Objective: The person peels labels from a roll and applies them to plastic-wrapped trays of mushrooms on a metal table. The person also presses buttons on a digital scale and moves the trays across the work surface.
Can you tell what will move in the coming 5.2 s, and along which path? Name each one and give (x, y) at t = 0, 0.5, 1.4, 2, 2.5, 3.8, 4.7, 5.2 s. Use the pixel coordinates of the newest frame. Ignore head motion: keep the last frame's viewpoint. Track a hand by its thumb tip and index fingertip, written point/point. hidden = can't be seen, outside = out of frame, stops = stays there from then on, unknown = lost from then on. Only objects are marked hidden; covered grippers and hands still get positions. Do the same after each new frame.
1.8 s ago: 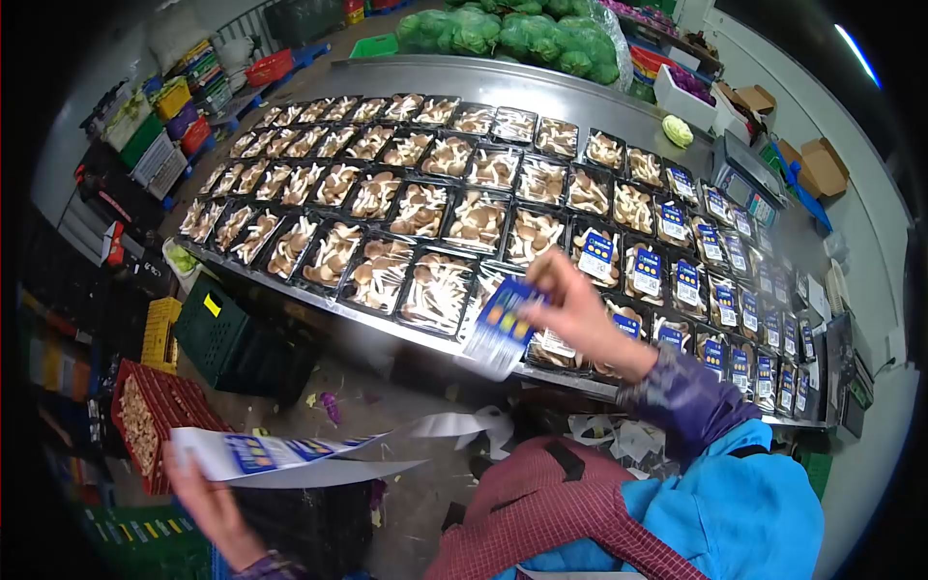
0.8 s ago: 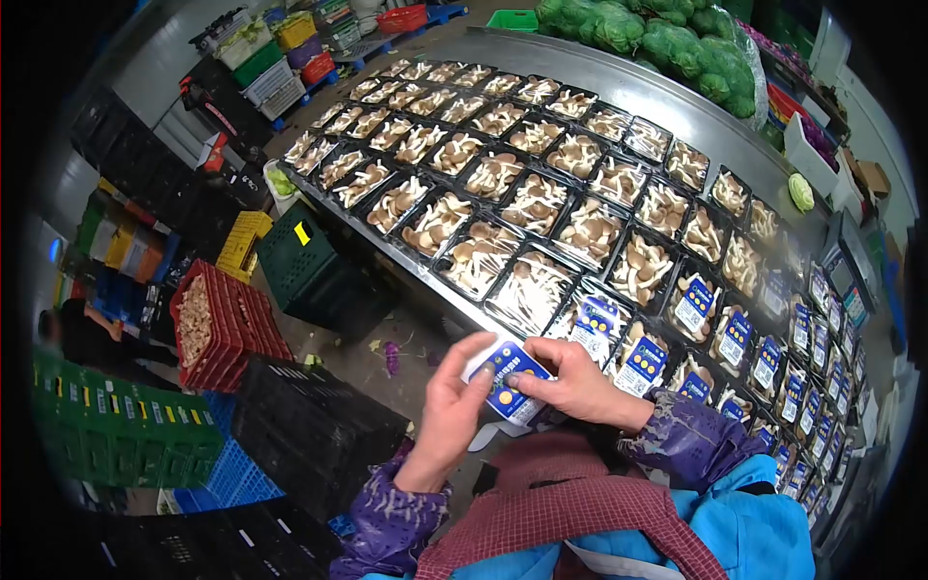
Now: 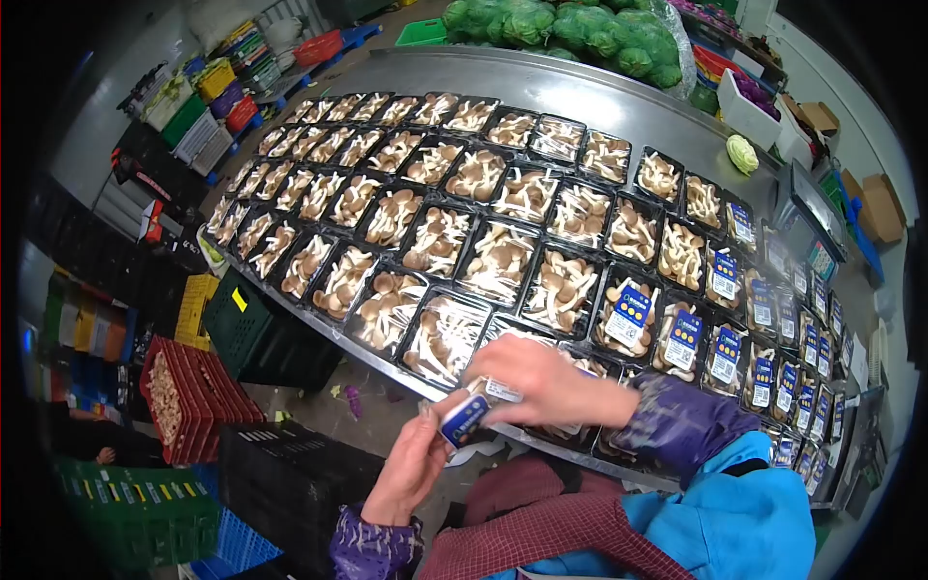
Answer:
strip of blue labels on white backing: (461, 418) (421, 416) (396, 402) (423, 369) (427, 366) (464, 361) (428, 380) (413, 379)
blue product label: (493, 391) (564, 292) stops
blue product label: hidden hidden (442, 429) (541, 249) (572, 215) (579, 212) stops
blue product label: hidden hidden hidden hidden hidden hidden (448, 388) (674, 257)
left hand: (425, 405)/(464, 400) (401, 410)/(385, 389) (384, 413)/(380, 377) (397, 370)/(381, 351) (418, 360)/(398, 326) (464, 351)/(441, 321) (429, 380)/(430, 349) (399, 369)/(383, 349)
right hand: (488, 415)/(480, 378) (578, 262)/(589, 252) (432, 428)/(426, 413) (564, 222)/(571, 209) (581, 198)/(572, 174) (643, 213)/(642, 198) (449, 379)/(448, 341) (681, 239)/(685, 225)

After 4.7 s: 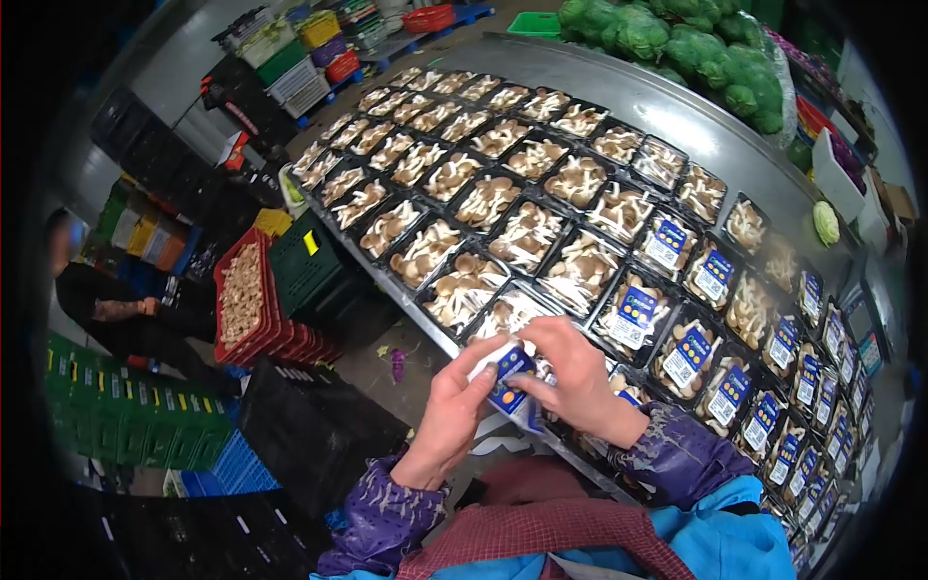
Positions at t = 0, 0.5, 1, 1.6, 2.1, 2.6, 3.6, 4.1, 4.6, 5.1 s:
strip of blue labels on white backing: (496, 371) (474, 363) (337, 335) (478, 346) (531, 341) (479, 337) (462, 358) (504, 347) (491, 349) (472, 352)
blue product label: (512, 383) (746, 315) (748, 308) stops
blue product label: hidden hidden hidden (503, 359) (690, 261) (756, 218) (747, 226) stops
blue product label: hidden hidden hidden hidden hidden hidden (488, 376) (680, 295) (783, 263) (780, 261)
left hand: (497, 371)/(505, 342) (463, 351)/(452, 327) (297, 343)/(239, 272) (483, 348)/(485, 315) (504, 331)/(503, 317) (476, 331)/(462, 311) (463, 360)/(468, 333) (476, 323)/(472, 309) (479, 318)/(464, 304) (463, 339)/(448, 305)
right hand: (516, 375)/(527, 340) (757, 299)/(764, 285) (759, 292)/(759, 276) (499, 362)/(502, 350) (588, 345)/(595, 326) (760, 209)/(765, 198) (495, 374)/(498, 345) (694, 273)/(696, 265) (786, 253)/(787, 240) (609, 321)/(602, 270)

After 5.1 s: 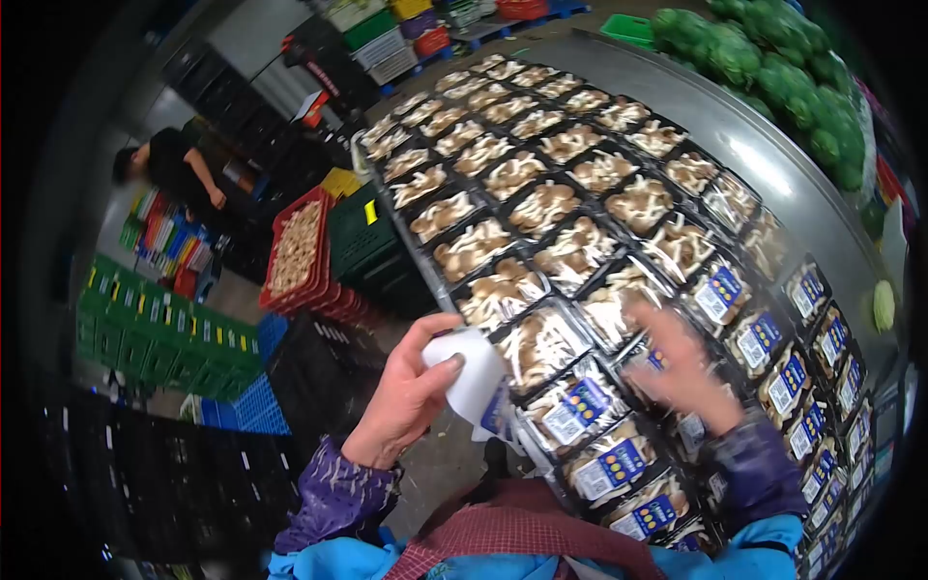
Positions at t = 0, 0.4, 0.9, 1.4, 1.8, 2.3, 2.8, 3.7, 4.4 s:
strip of blue labels on white backing: (468, 374) (365, 380) (237, 330) (205, 279) (282, 331) (369, 373) (387, 350) (377, 347) (388, 351)
blue product label: hidden hidden hidden hidden hidden (366, 368) (525, 345) (511, 337) (511, 337)
left hand: (461, 360)/(458, 321) (355, 367)/(359, 338) (136, 311)/(136, 297) (148, 300)/(152, 292) (279, 315)/(275, 278) (363, 358)/(388, 353) (385, 351)/(380, 322) (377, 342)/(394, 324) (374, 322)/(413, 325)
right hand: (627, 371)/(634, 314) (369, 393)/(382, 379) (394, 363)/(401, 359) (207, 234)/(212, 228) (348, 305)/(342, 289) (377, 366)/(369, 351) (545, 335)/(559, 318) (388, 352)/(383, 329) (397, 350)/(395, 328)

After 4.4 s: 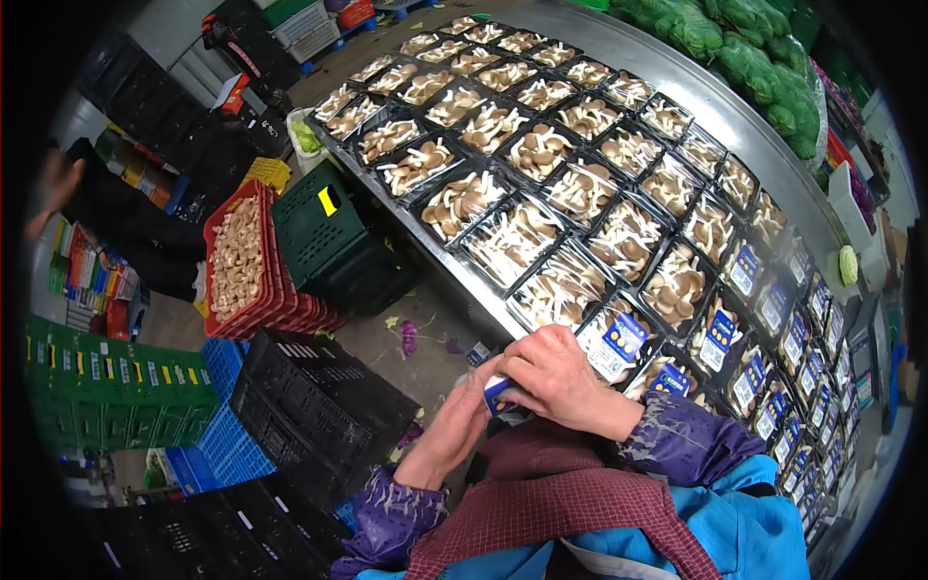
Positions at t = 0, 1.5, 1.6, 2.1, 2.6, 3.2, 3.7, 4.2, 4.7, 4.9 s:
strip of blue labels on white backing: (500, 400) (469, 375) (468, 375) (417, 353) (410, 337) (493, 322) (467, 329) (475, 308) (532, 338) (494, 339)
blue product label: (502, 393) (558, 293) (558, 293) hidden hidden hidden hidden hidden hidden hidden
blue product label: hidden hidden (467, 370) (507, 238) stops
blue product label: hidden hidden hidden hidden (456, 370) (539, 246) (576, 189) stops
blue product label: hidden hidden hidden hidden hidden hidden hidden (502, 343) (603, 268) (631, 245)
left hand: (473, 368)/(514, 356) (460, 365)/(473, 342) (456, 358)/(483, 343) (418, 358)/(395, 335) (368, 324)/(359, 299) (470, 312)/(485, 297) (467, 331)/(435, 297) (472, 320)/(458, 282) (523, 340)/(528, 322) (485, 337)/(466, 313)
right hand: (509, 395)/(509, 370) (483, 369)/(473, 350) (483, 363)/(476, 348) (523, 227)/(535, 213) (457, 377)/(446, 361) (519, 336)/(520, 320) (585, 187)/(591, 163) (496, 345)/(489, 328) (563, 351)/(568, 336) (644, 235)/(655, 219)

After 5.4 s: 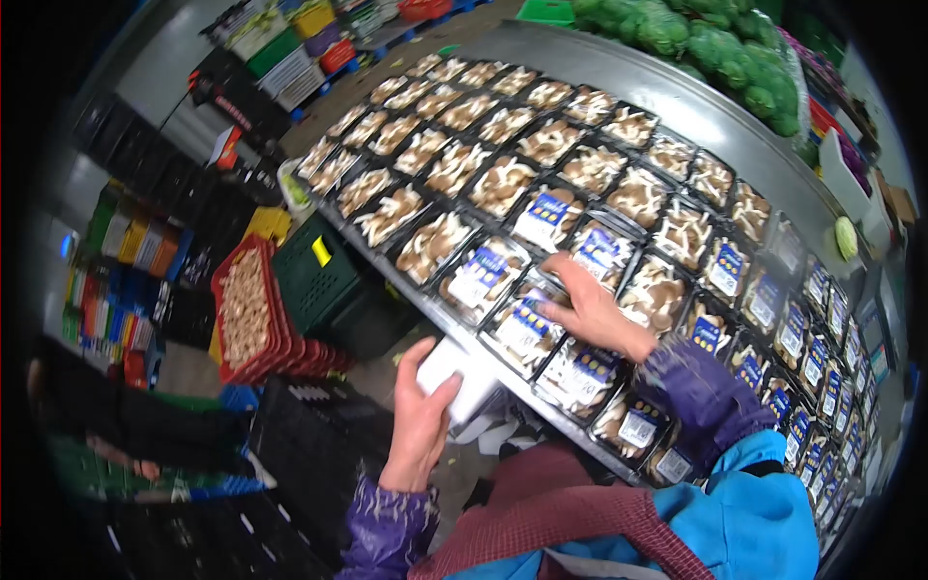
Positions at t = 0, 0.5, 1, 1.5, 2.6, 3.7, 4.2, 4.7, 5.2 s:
strip of blue labels on white backing: (454, 377) (472, 396) (493, 375) (473, 366) (490, 358) (479, 342) (463, 349) (433, 342) (374, 342)
blue product label: hidden (487, 392) (644, 309) (651, 299) stops
left hand: (460, 378)/(437, 344) (473, 386)/(483, 362) (481, 368)/(470, 348) (472, 360)/(456, 326) (478, 354)/(464, 323) (465, 331)/(487, 321) (459, 343)/(434, 313) (406, 318)/(385, 293) (382, 336)/(398, 319)
right hand: (546, 312)/(546, 271) (493, 391)/(493, 368) (663, 288)/(673, 279) (545, 377)/(540, 339) (695, 213)/(703, 202) (491, 344)/(489, 322) (645, 177)/(649, 162) (487, 367)/(462, 329) (391, 350)/(384, 324)

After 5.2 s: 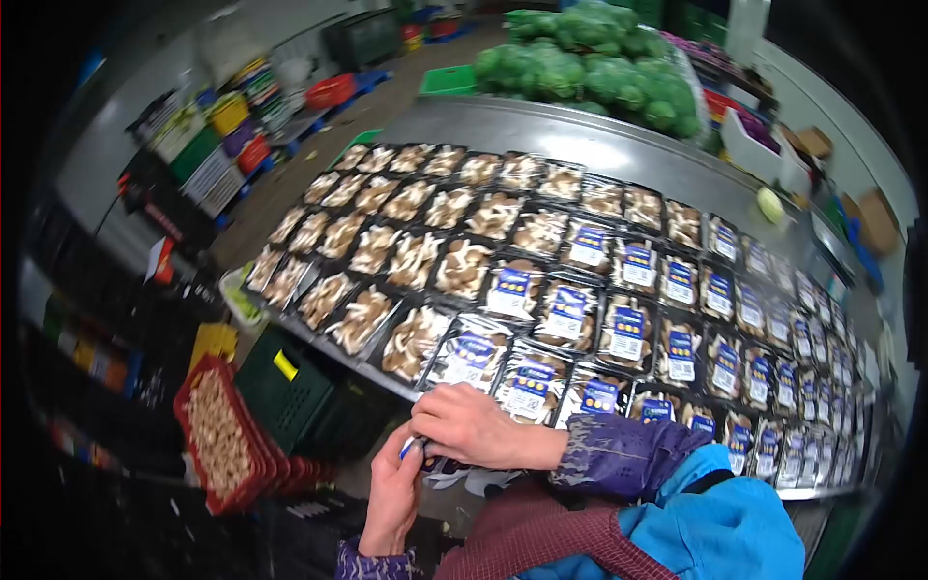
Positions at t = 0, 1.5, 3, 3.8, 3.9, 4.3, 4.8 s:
strip of blue labels on white backing: (413, 449) (397, 355) hidden (383, 354) (385, 348) (415, 330) (390, 332)
blue product label: (410, 447) (539, 231) stops
blue product label: hidden hidden hidden (404, 359) (401, 352) (515, 257) (641, 209)
left hand: (420, 442)/(426, 421) (391, 359)/(368, 331) (419, 321)/(405, 312) (379, 350)/(378, 331) (381, 348)/(382, 329) (390, 322)/(382, 312) (387, 334)/(369, 319)
right hand: (432, 452)/(423, 430) (478, 274)/(470, 243) (681, 218)/(681, 201) (399, 354)/(402, 339) (400, 343)/(397, 315) (528, 236)/(530, 224) (640, 195)/(641, 188)

